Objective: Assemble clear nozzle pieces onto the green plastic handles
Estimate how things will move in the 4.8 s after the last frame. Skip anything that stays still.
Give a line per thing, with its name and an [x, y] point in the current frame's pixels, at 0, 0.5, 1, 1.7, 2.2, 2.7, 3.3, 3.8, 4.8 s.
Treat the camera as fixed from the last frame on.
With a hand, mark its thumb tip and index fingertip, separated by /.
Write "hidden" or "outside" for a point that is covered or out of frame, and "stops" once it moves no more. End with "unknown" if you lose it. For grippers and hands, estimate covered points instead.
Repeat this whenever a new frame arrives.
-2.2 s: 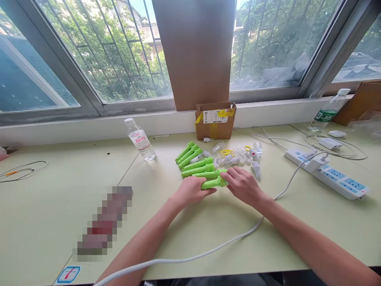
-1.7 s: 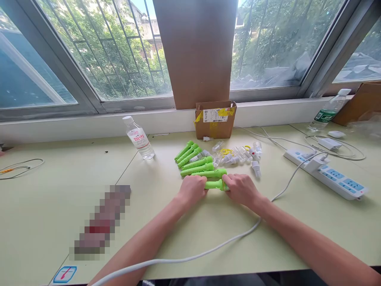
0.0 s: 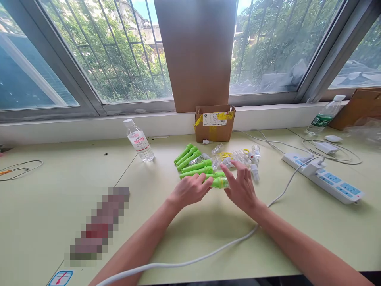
green handle with clear nozzle: [214, 183] [167, 160] [165, 163] [161, 167] stops
yellow plastic ring: [224, 155] [224, 155] [224, 155] [224, 155] [224, 155] [224, 155] [224, 155] [224, 155] [227, 172]
left hand: [209, 187]/[209, 183] [168, 165]/[166, 160] [166, 167]/[164, 162] [209, 183]/[209, 173] [210, 187]/[211, 178] [209, 187]/[209, 180] [209, 187]/[209, 180] stops
right hand: [229, 180]/[220, 166] [221, 184]/[219, 167] [221, 187]/[217, 174] [226, 183]/[216, 176] [224, 183]/[215, 177] [224, 178]/[218, 172] [227, 158]/[224, 162] [226, 158]/[221, 158] [230, 172]/[224, 169]

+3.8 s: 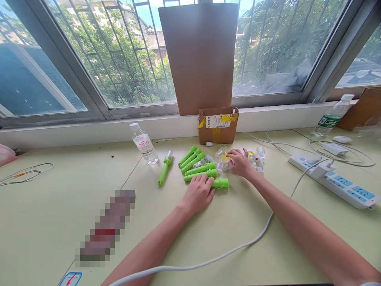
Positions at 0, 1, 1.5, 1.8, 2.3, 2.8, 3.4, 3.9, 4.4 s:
yellow plastic ring: [229, 157] [232, 175] [230, 181] [231, 181] [230, 179] [228, 174] [228, 176] [227, 182] [225, 182]
left hand: [214, 189]/[214, 182] [212, 187]/[213, 183] [213, 186]/[214, 181] [213, 186]/[215, 182] [213, 185]/[216, 181] [212, 184]/[215, 178] [215, 187]/[215, 176] [219, 191]/[222, 177] [217, 191]/[220, 175]
right hand: [231, 160]/[225, 160] [235, 175]/[229, 171] [229, 177]/[229, 177] [229, 177]/[229, 176] [230, 176]/[229, 175] [229, 178]/[227, 172] [229, 179]/[227, 174] [225, 187]/[222, 178] [224, 188]/[225, 181]

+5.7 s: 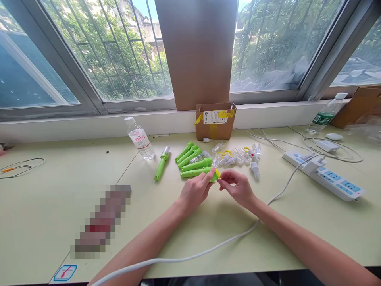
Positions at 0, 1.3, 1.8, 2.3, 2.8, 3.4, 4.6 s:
left hand: [212, 183]/[215, 170] [216, 182]/[215, 168] [212, 174]/[214, 166] [213, 173]/[214, 175] [214, 175]/[216, 183] [215, 178]/[207, 187] [219, 183]/[214, 182]

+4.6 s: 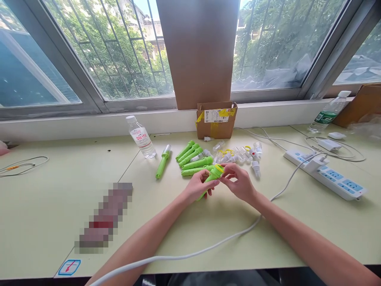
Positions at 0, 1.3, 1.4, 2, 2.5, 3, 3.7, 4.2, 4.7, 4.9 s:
left hand: [220, 181]/[215, 180] [210, 171]/[212, 187] [215, 177]/[215, 183] [217, 178]/[215, 188] [213, 173]/[218, 185] [210, 171]/[214, 188] [217, 178]/[210, 182] [214, 175]/[211, 185] [215, 177]/[215, 186] [219, 182]/[216, 182]

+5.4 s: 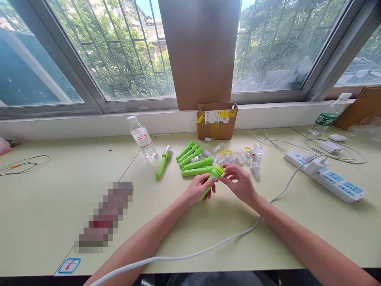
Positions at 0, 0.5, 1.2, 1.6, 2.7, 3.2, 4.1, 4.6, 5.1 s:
green plastic handle: [210, 184] [206, 185] [205, 188] [204, 189] [210, 180] [207, 184] [209, 185] [207, 184] [208, 179]
left hand: [217, 178]/[218, 185] [215, 178]/[217, 181] [211, 173]/[214, 187] [212, 173]/[214, 183] [218, 179]/[216, 181] [214, 176]/[216, 183] [217, 178]/[216, 186] [211, 174]/[216, 184] [218, 180]/[211, 182]

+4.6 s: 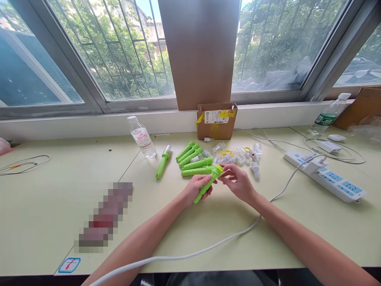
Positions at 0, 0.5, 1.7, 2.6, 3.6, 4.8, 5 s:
left hand: [211, 174]/[216, 184] [218, 180]/[211, 182] [210, 174]/[213, 186] [213, 175]/[216, 184] [215, 177]/[216, 183] [217, 179]/[215, 187] [215, 176]/[216, 184]

